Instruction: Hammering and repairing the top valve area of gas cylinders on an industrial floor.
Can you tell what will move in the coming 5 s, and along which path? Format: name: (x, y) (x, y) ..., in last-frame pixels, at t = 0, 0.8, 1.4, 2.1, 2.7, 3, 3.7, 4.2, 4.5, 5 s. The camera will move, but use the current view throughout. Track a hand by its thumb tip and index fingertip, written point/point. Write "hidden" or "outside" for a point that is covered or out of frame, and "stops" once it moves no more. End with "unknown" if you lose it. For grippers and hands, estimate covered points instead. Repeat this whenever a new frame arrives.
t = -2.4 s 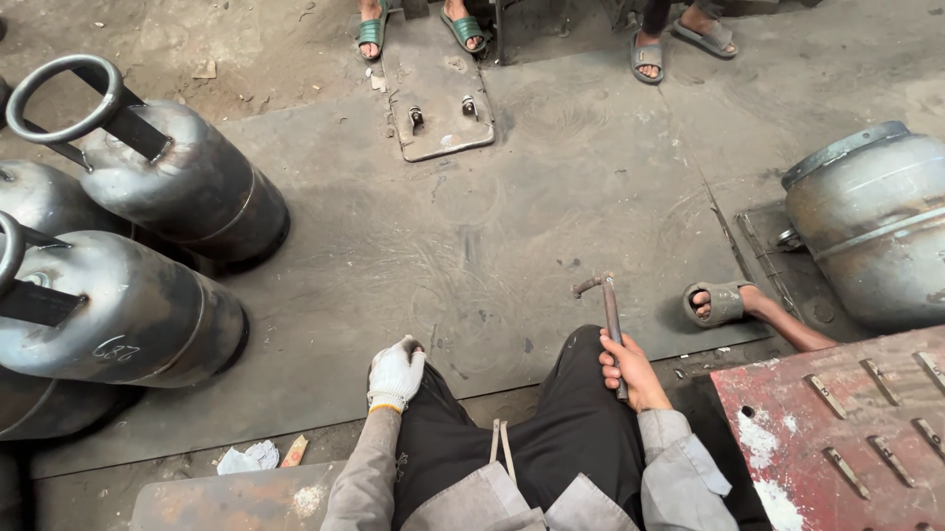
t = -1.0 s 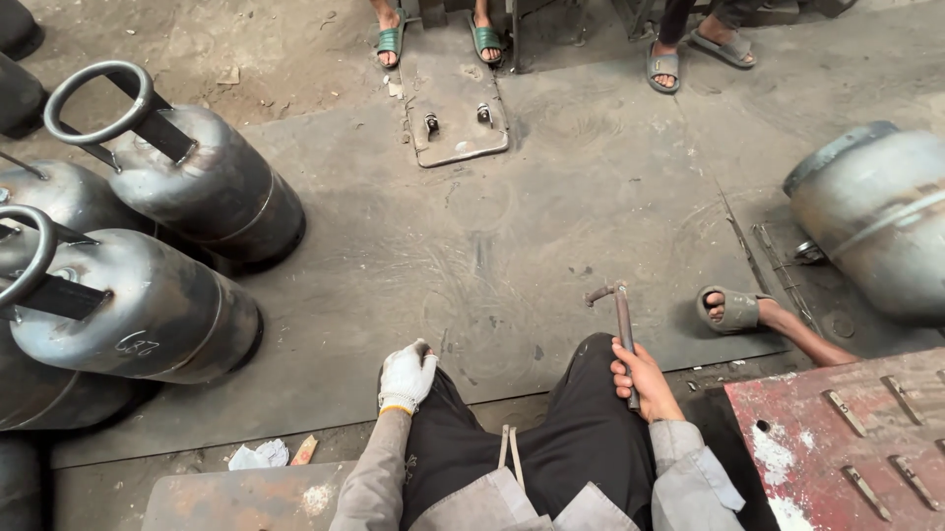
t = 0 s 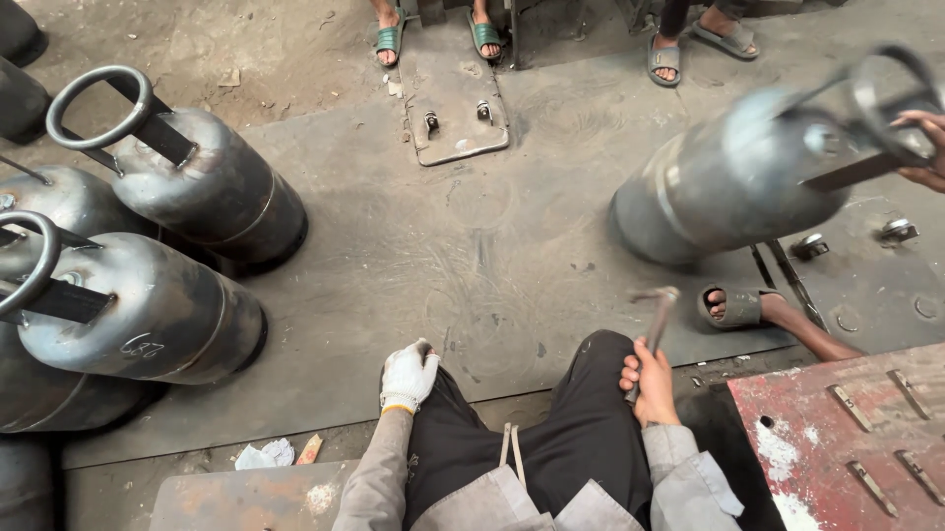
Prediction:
small metal hammer: (654, 330) (663, 349) (670, 351) (679, 343) (669, 335) (677, 330) (654, 310) (636, 293) (623, 282) (630, 276)
gray gas cylinder with ring handle: (746, 177) (777, 190) (694, 215) (519, 288) (458, 291) (515, 309) (531, 275) stops
small steel stamping punch: hidden hidden hidden outside outside outside outside (343, 418) (507, 256) (554, 220)
left hand: (434, 353)/(429, 354) (676, 198)/(687, 139) (698, 253)/(673, 232) (601, 298)/(582, 286) (507, 300)/(487, 289) (528, 356)/(521, 333) (393, 442)/(384, 431) (364, 419)/(358, 408) (508, 270)/(496, 259) (550, 231)/(546, 224)
right hand: (638, 343)/(639, 342) (644, 359)/(646, 354) (649, 361)/(652, 355) (659, 357)/(664, 351) (659, 350)/(661, 349) (668, 359)/(663, 356) (671, 362)/(676, 369) (630, 348)/(642, 311) (634, 334)/(649, 289) (647, 327)/(655, 283)

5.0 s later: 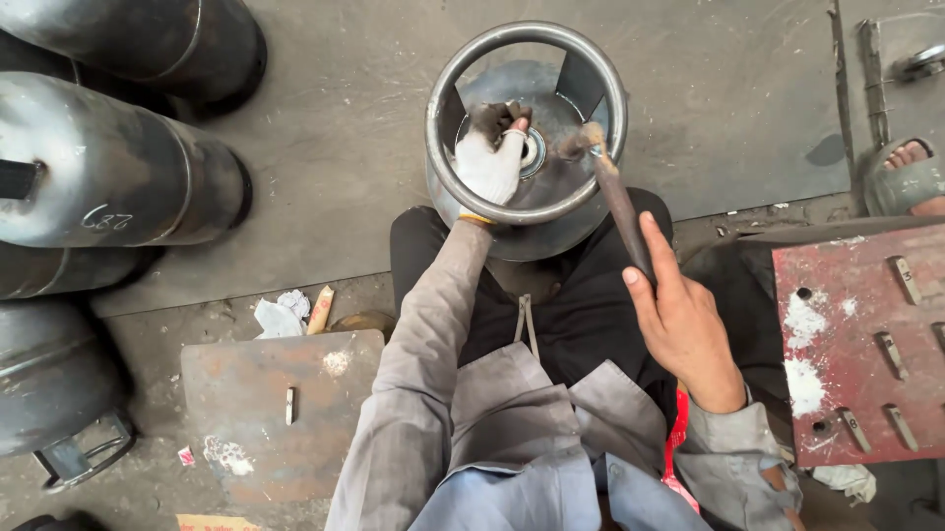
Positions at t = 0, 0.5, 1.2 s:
small metal hammer: (617, 202) (573, 174) (628, 197)
small steel stamping punch: (515, 121) (501, 144) (367, 280)
left hand: (519, 120)/(515, 108) (522, 146)/(514, 131) (386, 281)/(366, 267)
right hand: (629, 272)/(649, 212) (595, 253)/(612, 192) (642, 276)/(653, 215)

